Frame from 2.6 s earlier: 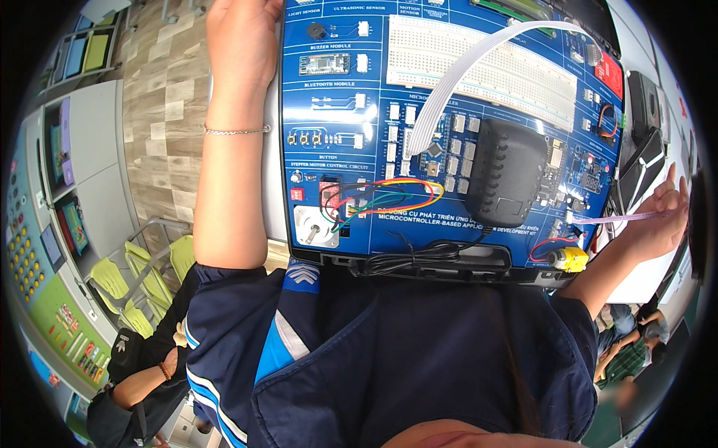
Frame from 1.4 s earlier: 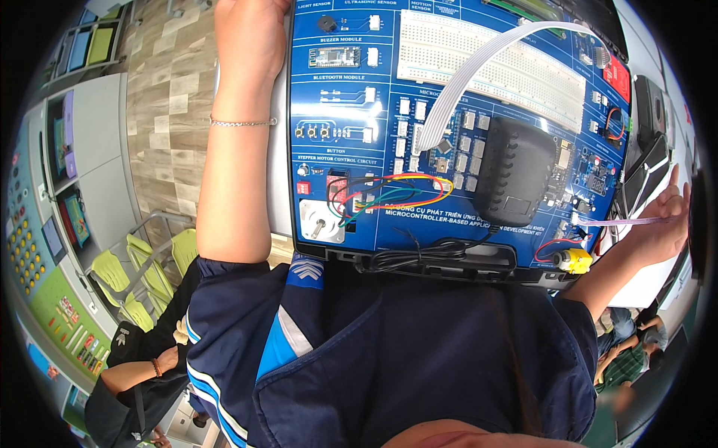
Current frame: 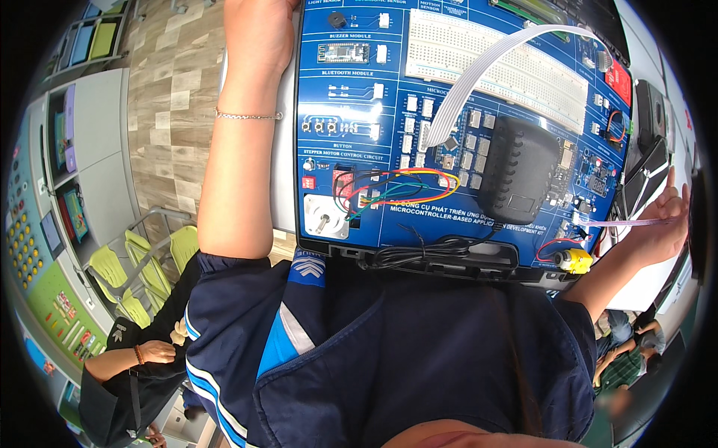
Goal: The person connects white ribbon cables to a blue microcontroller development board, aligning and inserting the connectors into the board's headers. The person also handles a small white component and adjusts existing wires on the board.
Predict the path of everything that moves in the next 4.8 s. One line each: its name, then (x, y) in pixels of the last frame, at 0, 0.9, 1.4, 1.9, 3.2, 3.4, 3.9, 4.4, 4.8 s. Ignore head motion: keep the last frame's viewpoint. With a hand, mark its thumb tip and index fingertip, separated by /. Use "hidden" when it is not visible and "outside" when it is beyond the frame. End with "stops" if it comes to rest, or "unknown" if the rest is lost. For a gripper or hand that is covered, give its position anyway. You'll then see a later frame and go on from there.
narrow white ribbon cable: (626, 223) (628, 213) (625, 217) (634, 215) (646, 198) (648, 219) (642, 210) (626, 210) (623, 210)
right hand: (684, 210)/(681, 178) (687, 214)/(680, 178) (676, 193)/(676, 174) (683, 208)/(682, 187) (677, 201)/(684, 186) (671, 203)/(680, 190) (670, 223)/(679, 206) (664, 193)/(666, 173) (662, 192)/(660, 173)

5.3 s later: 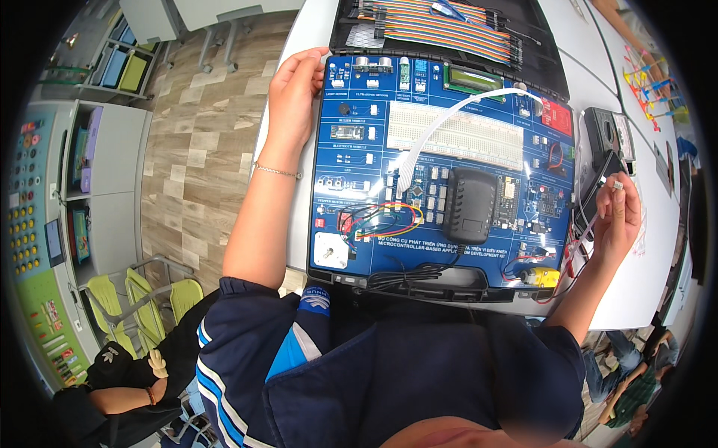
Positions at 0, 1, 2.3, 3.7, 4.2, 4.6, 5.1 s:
narrow white ribbon cable: (587, 228) (506, 78) (492, 86) (440, 103) (443, 107) (430, 105) (446, 103)
left hand: (314, 54)/(327, 49) (322, 50)/(335, 48) (332, 47)/(344, 44) (325, 50)/(338, 44) (323, 52)/(331, 47) (302, 18)/(310, 16) (320, 14)/(333, 17)
right hand: (618, 193)/(615, 175) (448, 64)/(452, 63) (394, 67)/(404, 63) (439, 123)/(435, 103) (480, 166)/(465, 118) (468, 167)/(451, 130) (478, 180)/(469, 152)

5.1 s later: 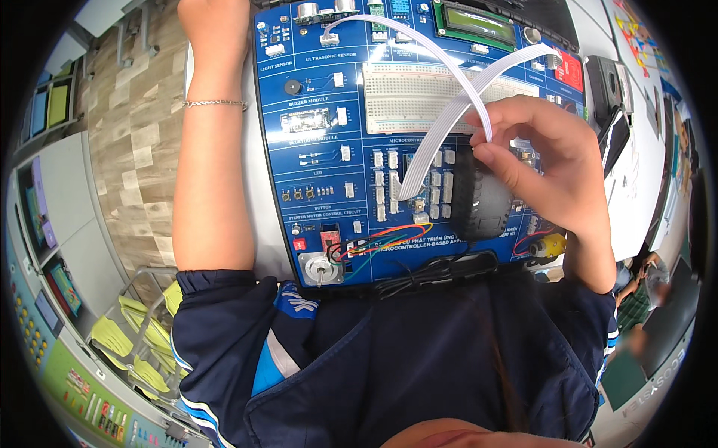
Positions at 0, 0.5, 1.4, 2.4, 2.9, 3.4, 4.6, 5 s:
narrow white ribbon cable: (438, 53) (440, 38) (451, 31) (469, 19) (474, 17) (473, 19) (467, 32) (472, 32)
right hand: (488, 154)/(478, 122) (476, 162)/(476, 141) (461, 154)/(464, 134) (458, 175)/(437, 143) (450, 164)/(446, 148) (460, 173)/(447, 146) (448, 169)/(426, 156) (457, 173)/(438, 147)

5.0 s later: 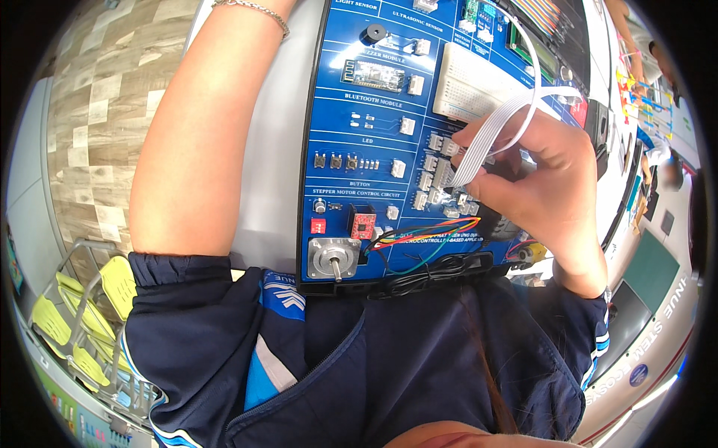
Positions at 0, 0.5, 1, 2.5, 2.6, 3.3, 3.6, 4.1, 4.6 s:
narrow white ribbon cable: (534, 56) (537, 59) (531, 58) (480, 56) (480, 56) (512, 63) (511, 64) (517, 60) (516, 61)
right hand: (480, 172)/(470, 144) (477, 169)/(478, 147) (474, 172)/(474, 152) (466, 169)/(453, 139) (466, 169)/(453, 140) (476, 155)/(463, 135) (470, 157)/(467, 139) (478, 165)/(468, 139) (474, 161)/(461, 138)

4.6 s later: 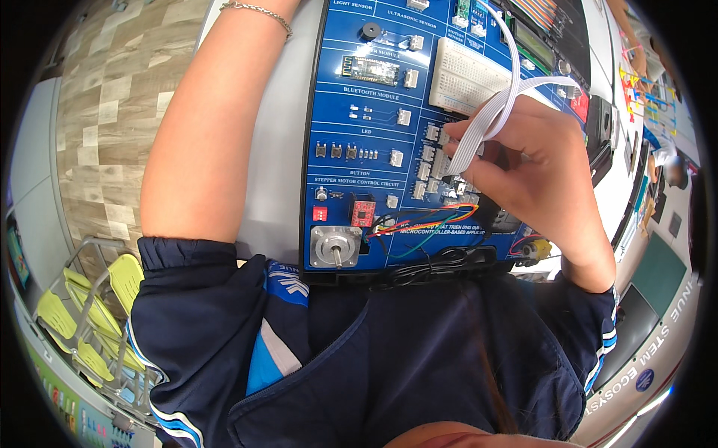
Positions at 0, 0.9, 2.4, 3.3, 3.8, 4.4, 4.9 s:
narrow white ribbon cable: (514, 56) (499, 61) (495, 66) stops
narrow white ribbon cable: hidden hidden (570, 181) (592, 171) (609, 165) (605, 190) (581, 195)
right hand: (474, 154)/(460, 131) (461, 147)/(474, 147) (591, 190)/(592, 187) (601, 173)/(606, 164) (621, 181)/(643, 192) (639, 227)/(644, 229) (632, 217)/(635, 212)

